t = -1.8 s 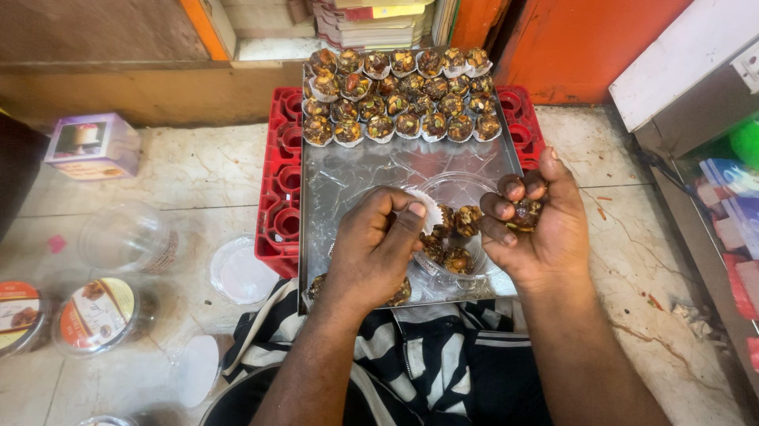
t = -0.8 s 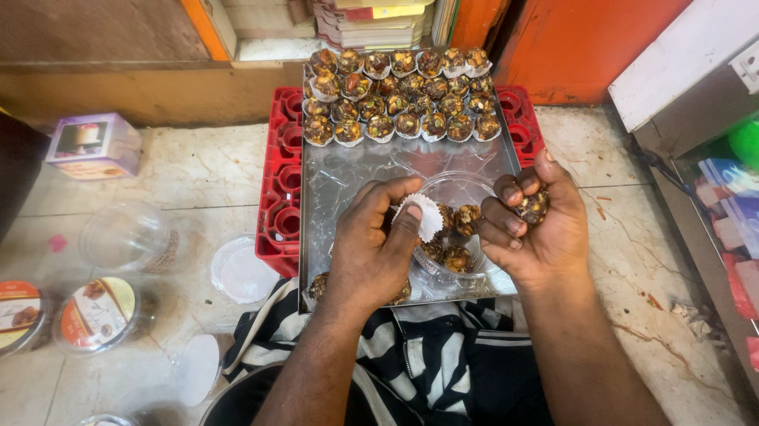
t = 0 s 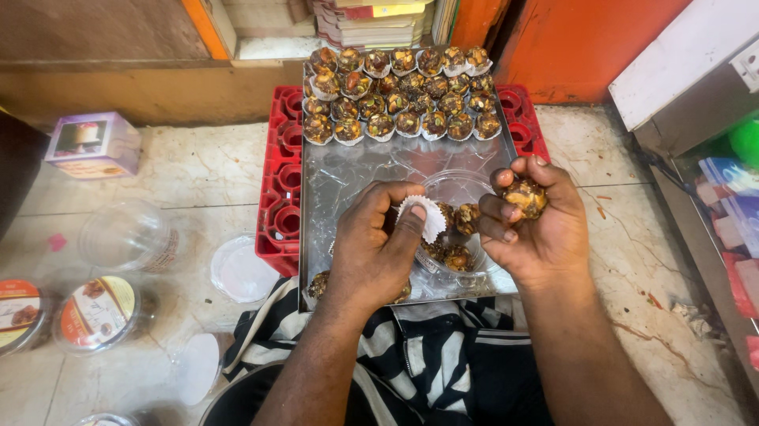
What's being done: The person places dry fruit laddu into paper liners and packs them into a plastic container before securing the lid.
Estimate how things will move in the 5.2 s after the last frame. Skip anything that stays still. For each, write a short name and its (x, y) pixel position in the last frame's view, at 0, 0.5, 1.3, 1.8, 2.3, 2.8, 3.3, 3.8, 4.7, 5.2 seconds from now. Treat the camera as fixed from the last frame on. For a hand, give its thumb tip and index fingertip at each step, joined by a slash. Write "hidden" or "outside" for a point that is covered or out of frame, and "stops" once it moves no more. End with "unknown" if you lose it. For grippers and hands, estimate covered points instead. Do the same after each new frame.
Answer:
dry fruit laddu: (523, 199) (530, 213) (553, 211) (529, 176) (572, 205) (530, 158) (554, 207) (472, 227) (477, 214) (454, 217)
white paper liner: (423, 218) (426, 215) (409, 204) (395, 206) (397, 201) (393, 209) (397, 207) (424, 219) (428, 221) (435, 218)
left hand: (420, 208)/(420, 191) (422, 210)/(415, 199) (413, 199)/(410, 186) (403, 199)/(398, 180) (402, 196)/(396, 180) (397, 195)/(396, 182) (399, 197)/(395, 179) (424, 209)/(416, 198) (423, 212)/(430, 188) (407, 198)/(436, 186)
right hand: (541, 160)/(530, 172) (555, 156)/(545, 196) (572, 153)/(561, 190) (556, 160)/(541, 151) (612, 148)/(594, 194) (549, 161)/(517, 149) (573, 154)/(573, 185) (473, 262)/(482, 192) (473, 246)/(497, 189) (449, 245)/(451, 188)

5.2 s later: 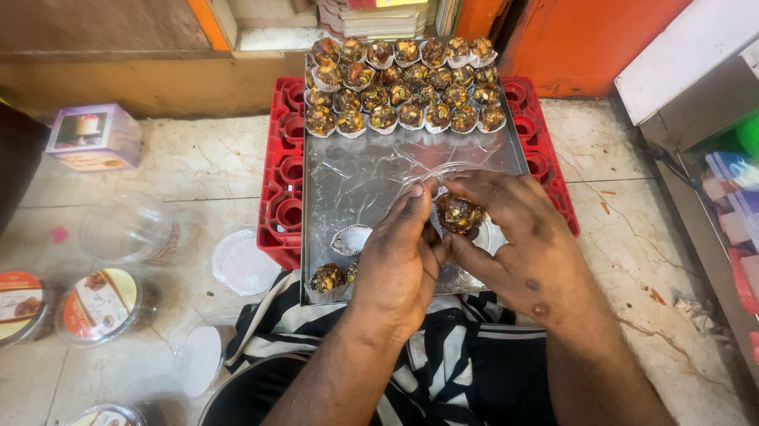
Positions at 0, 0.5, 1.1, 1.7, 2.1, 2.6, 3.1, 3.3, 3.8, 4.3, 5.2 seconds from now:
dry fruit laddu: (459, 212) (466, 214) (467, 215) (394, 64) (379, 69) (386, 76) stops
white paper liner: (439, 213) (452, 222) (466, 229) (388, 73) (373, 78) (385, 87) stops
dry fruit laddu: (460, 253) (460, 253) (460, 253) (460, 253) (460, 253) (460, 253) (460, 253) (460, 254) (458, 258) (544, 217) (567, 201)
white paper liner: hidden hidden hidden hidden hidden hidden hidden hidden (377, 215) (366, 196) (391, 209)
left hand: (411, 193)/(440, 180) (427, 196)/(451, 183) (438, 201)/(450, 182) (314, 156)/(298, 134) (312, 140)/(295, 123) (364, 192)/(354, 187) (354, 245)/(358, 239) (349, 238)/(353, 229) (377, 224)/(373, 201) (373, 207)/(366, 174) (388, 221)/(397, 180)
right hand: (453, 240)/(456, 182) (449, 252)/(456, 186) (454, 245)/(458, 183) (395, 83)/(393, 41) (380, 87)/(379, 55) (398, 113)/(407, 81) (475, 262)/(461, 237) (443, 260)/(448, 254) (427, 287)/(440, 238) (542, 195)/(541, 192) (594, 179)/(580, 176)

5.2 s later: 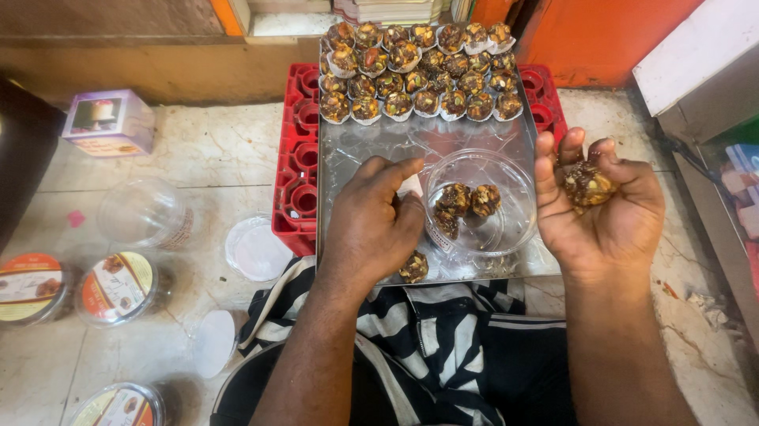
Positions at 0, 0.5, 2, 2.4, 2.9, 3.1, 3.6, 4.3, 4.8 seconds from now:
dry fruit laddu: (587, 185) (608, 209) (598, 189) (614, 209) (592, 191) (582, 196) (585, 211) (587, 212) (577, 194)
white paper liner: (410, 187) (423, 192) (434, 187) (435, 188) (436, 189) (437, 190) (437, 190) (441, 191) (443, 195)
left hand: (407, 198)/(418, 157) (409, 196)/(429, 158) (427, 180)/(413, 176) (429, 180)/(414, 177) (430, 183)/(416, 179) (432, 183)/(418, 179) (432, 183)/(418, 179) (435, 187)/(421, 184) (438, 190)/(424, 187)
right hand: (619, 159)/(605, 155) (650, 143)/(635, 198) (637, 158)/(604, 174) (643, 150)/(631, 207) (622, 154)/(578, 150) (603, 156)/(590, 168) (610, 151)/(609, 204) (625, 150)/(610, 213) (638, 149)/(592, 166)

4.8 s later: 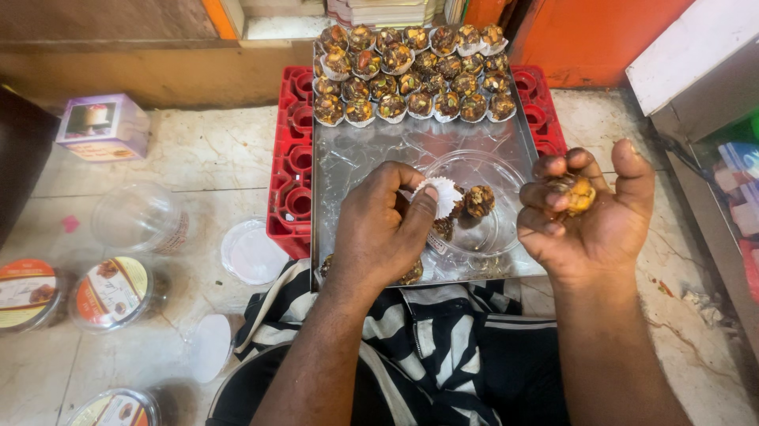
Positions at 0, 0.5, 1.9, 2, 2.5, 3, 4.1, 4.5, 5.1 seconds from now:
dry fruit laddu: (572, 194) (566, 179) (580, 198) (577, 203) (538, 184) (580, 212) (585, 213) (531, 161) (534, 208)
white paper liner: (438, 196) (441, 198) (427, 193) (427, 193) (437, 201) (438, 198) (422, 191) (432, 202) (461, 209)
left hand: (433, 192)/(419, 189) (435, 194)/(422, 190) (423, 186)/(423, 156) (424, 189)/(430, 165) (434, 193)/(433, 177) (440, 191)/(440, 172) (425, 183)/(413, 167) (427, 190)/(421, 174) (455, 200)/(453, 183)
right hand: (631, 149)/(585, 166) (614, 150)/(590, 168) (620, 147)/(595, 169) (618, 154)/(597, 180) (574, 161)/(549, 160) (613, 149)/(601, 205) (616, 150)/(606, 199) (545, 173)/(526, 145) (526, 240)/(566, 183)

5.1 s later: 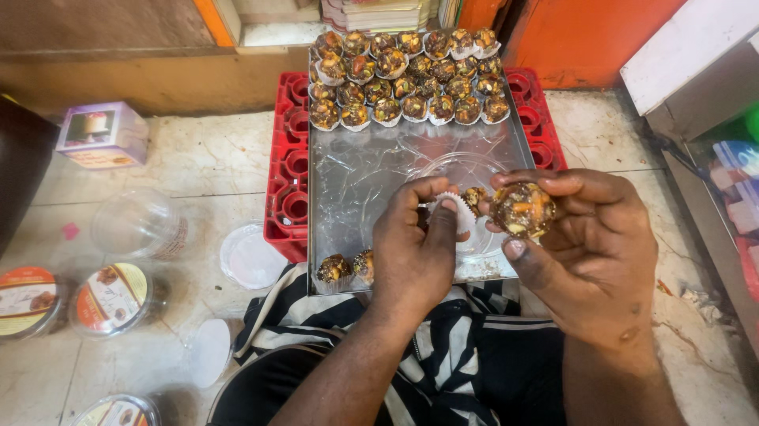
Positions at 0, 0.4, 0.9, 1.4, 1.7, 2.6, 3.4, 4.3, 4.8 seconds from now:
dry fruit laddu: (523, 209) (490, 214) (482, 206) (464, 211) (473, 208) (415, 57) hidden (415, 65) (415, 65)
white paper liner: (454, 212) (456, 212) (462, 210) (462, 227) (468, 223) (411, 68) hidden (414, 75) (414, 75)
stack of white paper liners: hidden hidden hidden hidden hidden hidden hidden (377, 210) (405, 204)
left hand: (448, 203)/(446, 186) (441, 205)/(451, 180) (444, 202)/(457, 179) (436, 189)/(458, 176) (444, 191)/(450, 169) (434, 167)/(410, 142) (440, 169)/(414, 144) (334, 148)/(327, 138) (399, 231)/(392, 224)
right hand: (516, 241)/(554, 185) (496, 246)/(504, 189) (482, 234)/(480, 181) (462, 253)/(473, 188) (466, 239)/(476, 180) (423, 74)/(422, 44) (401, 68)/(382, 41) (435, 71)/(439, 50) (499, 199)/(504, 189)

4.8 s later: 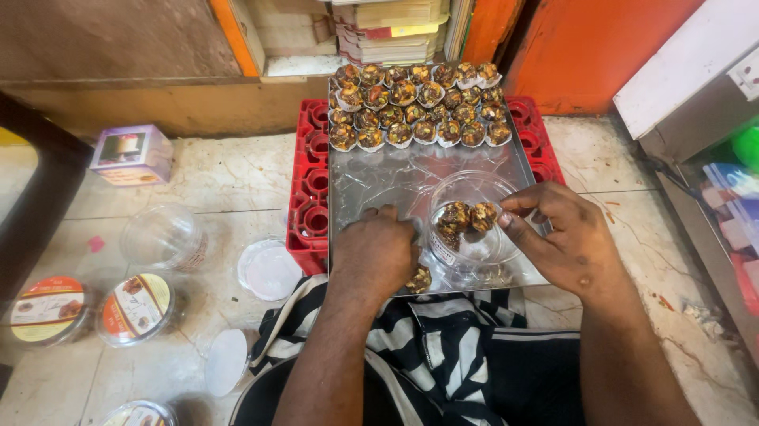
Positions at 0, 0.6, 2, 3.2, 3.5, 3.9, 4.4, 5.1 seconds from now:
stack of white paper liners: (423, 221) (457, 214) hidden hidden hidden hidden hidden (403, 241)
white paper liner: hidden hidden (457, 220) (471, 218) (471, 215) (448, 224) (418, 205) (359, 174)
crumpled translucent paper liner: hidden hidden hidden (351, 186) (324, 224) (285, 279) (285, 279) hidden
left hand: (413, 247)/(406, 240) (460, 244)/(438, 236) (400, 239)/(388, 220) (376, 192)/(357, 216) (295, 210)/(280, 216) (454, 265)/(445, 237) (426, 232)/(410, 239) (378, 189)/(359, 197)
right hand: (507, 217)/(512, 208) (467, 249)/(471, 195) (479, 237)/(476, 192) (492, 227)/(486, 190) (490, 228)/(485, 192) (478, 246)/(469, 202) (504, 223)/(491, 190) (453, 255)/(430, 229)

